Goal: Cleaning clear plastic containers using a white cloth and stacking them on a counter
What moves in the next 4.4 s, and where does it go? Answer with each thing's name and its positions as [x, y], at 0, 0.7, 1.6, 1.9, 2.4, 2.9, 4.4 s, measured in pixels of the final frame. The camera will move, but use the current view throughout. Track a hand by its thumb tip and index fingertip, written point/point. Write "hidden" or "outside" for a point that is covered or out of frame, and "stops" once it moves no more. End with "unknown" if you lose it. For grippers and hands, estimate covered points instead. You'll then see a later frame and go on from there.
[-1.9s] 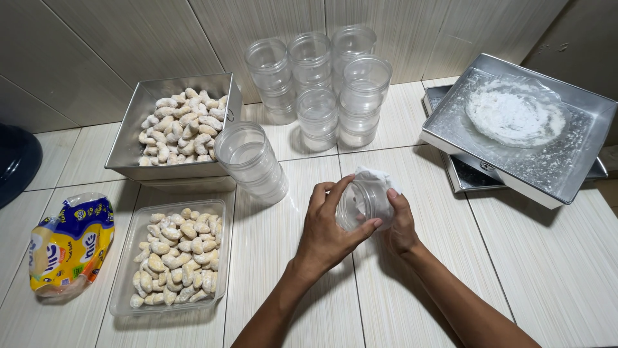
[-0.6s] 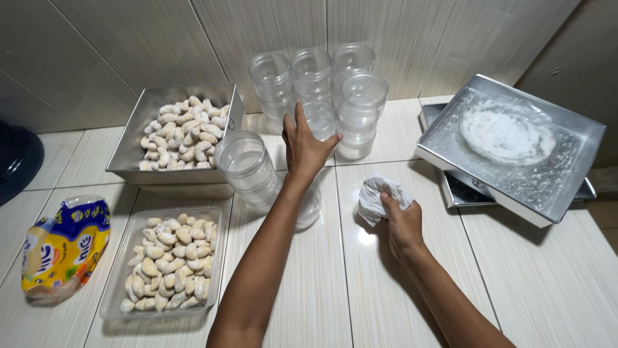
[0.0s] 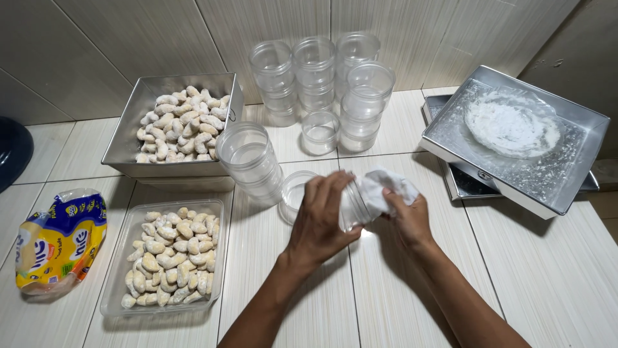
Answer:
white cloth: [388, 189] [359, 190] [392, 202] [376, 195] [371, 195] [382, 193] [314, 224]
clear plastic jar: [346, 205] [355, 224] [341, 230] [327, 229] [320, 225] [318, 223] [324, 225]
left hand: [356, 228]/[353, 176] [367, 244]/[364, 212] [316, 205]/[358, 219] [299, 217]/[345, 195] [291, 215]/[341, 189] [288, 214]/[338, 188] [305, 221]/[325, 187]
right hand: [380, 187]/[383, 183] [379, 200]/[361, 186] [376, 233]/[384, 181] [369, 207]/[376, 174] [365, 207]/[367, 185] [379, 195]/[370, 179] [331, 249]/[325, 258]

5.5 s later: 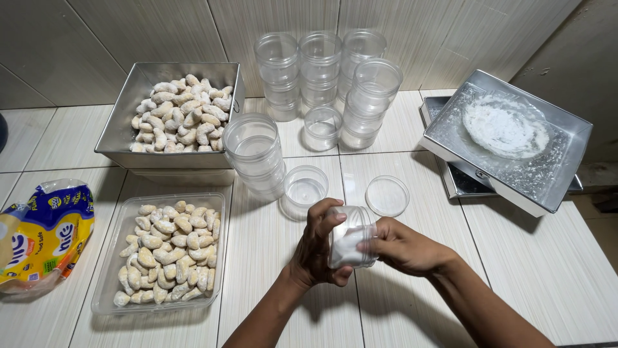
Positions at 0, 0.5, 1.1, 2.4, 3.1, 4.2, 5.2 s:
white cloth: [346, 246] [328, 225] [333, 223] [389, 207] [391, 205] [416, 184] [407, 182]
clear plastic jar: [351, 237] [337, 229] [339, 230] [334, 215] [352, 219] [372, 228] [365, 215]
clear round plastic lid: [386, 196] [386, 196] [386, 196] [386, 196] [386, 196] [386, 196] [406, 196]
left hand: [354, 271]/[345, 215] [314, 242]/[332, 195] [320, 248]/[333, 197] [301, 218]/[322, 183] [349, 244]/[337, 190] [380, 254]/[355, 205] [374, 237]/[352, 199]
right hand: [352, 242]/[350, 261] [357, 250]/[352, 257] [343, 252]/[335, 254] [398, 198]/[383, 189] [386, 219]/[382, 194] [414, 187]/[406, 178] [394, 204]/[400, 181]

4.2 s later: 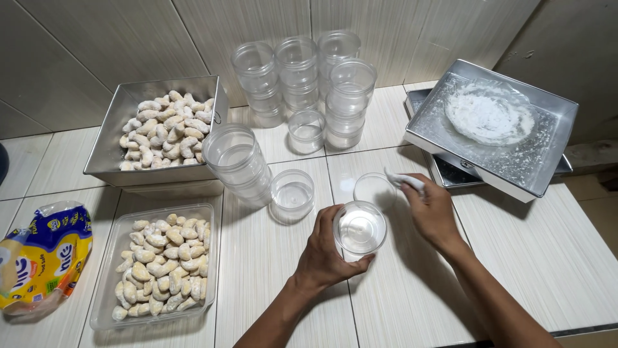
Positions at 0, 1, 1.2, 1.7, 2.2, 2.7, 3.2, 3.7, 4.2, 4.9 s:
white cloth: [404, 181] [395, 180] [407, 185] [317, 253] [332, 216] [325, 248] [329, 242] [311, 229] [314, 236] [313, 255]
clear plastic jar: [359, 229] [350, 217] stops
clear round plastic lid: [374, 191] [388, 196] [397, 191] [321, 237] [304, 257] [295, 246] [293, 251] [300, 249] [300, 251] [313, 251]
left hand: [371, 254]/[341, 207] [360, 239]/[335, 202] [352, 255]/[340, 215] [297, 226]/[318, 181] [278, 236]/[306, 185] [272, 217]/[311, 204] [288, 249]/[293, 200] [264, 235]/[297, 199] [269, 236]/[299, 201] [280, 231]/[314, 203]
right hand: [402, 185]/[393, 176] [383, 203]/[387, 179] [394, 210]/[400, 163] [329, 282]/[312, 241] [332, 264]/[315, 227] [318, 288]/[309, 246] [340, 229]/[325, 232] [328, 244]/[315, 230] [323, 255]/[311, 240] [322, 282]/[308, 257]

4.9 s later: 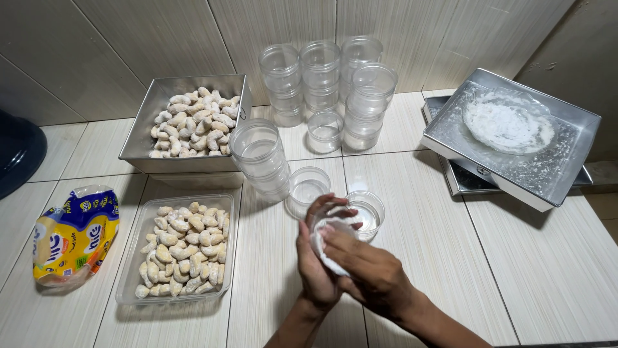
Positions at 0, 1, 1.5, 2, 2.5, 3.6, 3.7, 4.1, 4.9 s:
white cloth: [328, 246] [404, 187] [402, 188] [396, 191] [390, 234] hidden hidden [390, 234] [378, 206]
clear plastic jar: [362, 215] [365, 208] [362, 208] [378, 202] [386, 226] [388, 240] [383, 240] [385, 229] [310, 180]
clear round plastic lid: [333, 235] [363, 202] [360, 203] [359, 201] [383, 220] [388, 231] [385, 231] [386, 223] [310, 174]
left hand: [298, 221]/[332, 197] [382, 222]/[378, 187] [375, 228]/[375, 193] [362, 183]/[364, 172] [407, 242]/[412, 214] [386, 275]/[423, 246] [383, 269]/[422, 246] [390, 253]/[403, 194] [328, 189]/[316, 155]
right hand: [336, 272]/[324, 247] [405, 186]/[408, 176] [404, 190]/[403, 179] [385, 219]/[394, 179] [396, 198]/[375, 209] [388, 199]/[371, 219] [389, 200]/[370, 222] [394, 193]/[370, 205] [380, 205]/[377, 198]

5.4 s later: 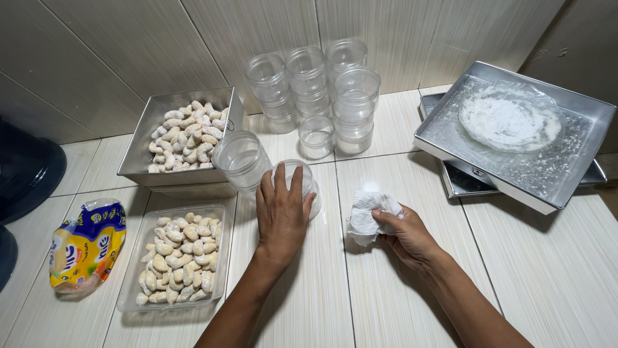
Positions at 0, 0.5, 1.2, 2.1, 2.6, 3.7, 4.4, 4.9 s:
white cloth: [371, 213] [398, 196] [404, 191] [364, 201] [370, 211] hidden [397, 183] [331, 212]
clear plastic jar: [317, 137] [315, 138] [354, 189] [341, 215] [350, 228] [338, 217] [336, 216] [331, 215]
clear round plastic lid: [317, 130] [315, 130] [354, 182] [356, 208] [365, 221] hidden [383, 217] [383, 217]
left hand: [312, 196]/[298, 168] [356, 166]/[335, 134] [374, 205]/[359, 177] [361, 233]/[338, 202] [377, 250]/[371, 231] [308, 211]/[354, 201] [307, 209]/[353, 196] [316, 215]/[337, 188]
right hand: [373, 212]/[372, 207] [399, 192]/[402, 186] [408, 186]/[413, 180] [356, 223]/[362, 190] [381, 208]/[358, 206] [366, 231]/[368, 184] [408, 192]/[397, 178] [345, 221]/[338, 211]

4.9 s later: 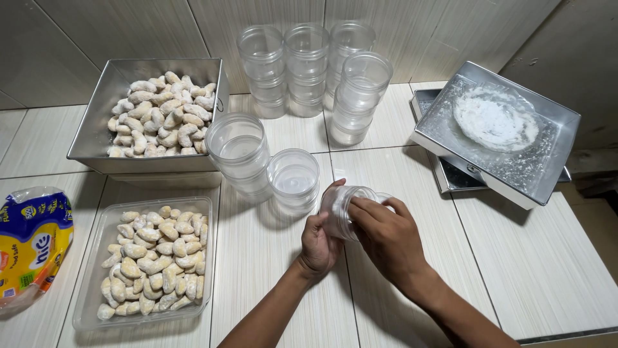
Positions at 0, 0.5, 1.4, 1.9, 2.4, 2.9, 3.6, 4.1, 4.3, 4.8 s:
white cloth: [340, 208] [339, 226] [348, 223] [339, 239] [364, 223] [335, 232] [342, 232] [395, 220] [359, 230] [355, 237]
clear plastic jar: [347, 213] [353, 222] [351, 221] [352, 224] [349, 224] [349, 221] [355, 223] [354, 232] [352, 235] [355, 241]
left hand: [325, 212]/[344, 182] [322, 209]/[347, 190] [320, 204]/[346, 190] [321, 208]/[350, 193] [318, 201]/[349, 191] [314, 201]/[342, 187] [321, 204]/[348, 188] [309, 198]/[357, 193] [312, 201]/[360, 200] [321, 204]/[365, 208]
right hand: [356, 218]/[348, 207] [345, 238]/[366, 251] [347, 244]/[332, 245] [344, 247]/[354, 260] [362, 238]/[364, 225] [351, 249]/[343, 257] [353, 243]/[345, 241] [396, 219]/[389, 214] [382, 215]/[366, 214] [395, 215]/[354, 220]

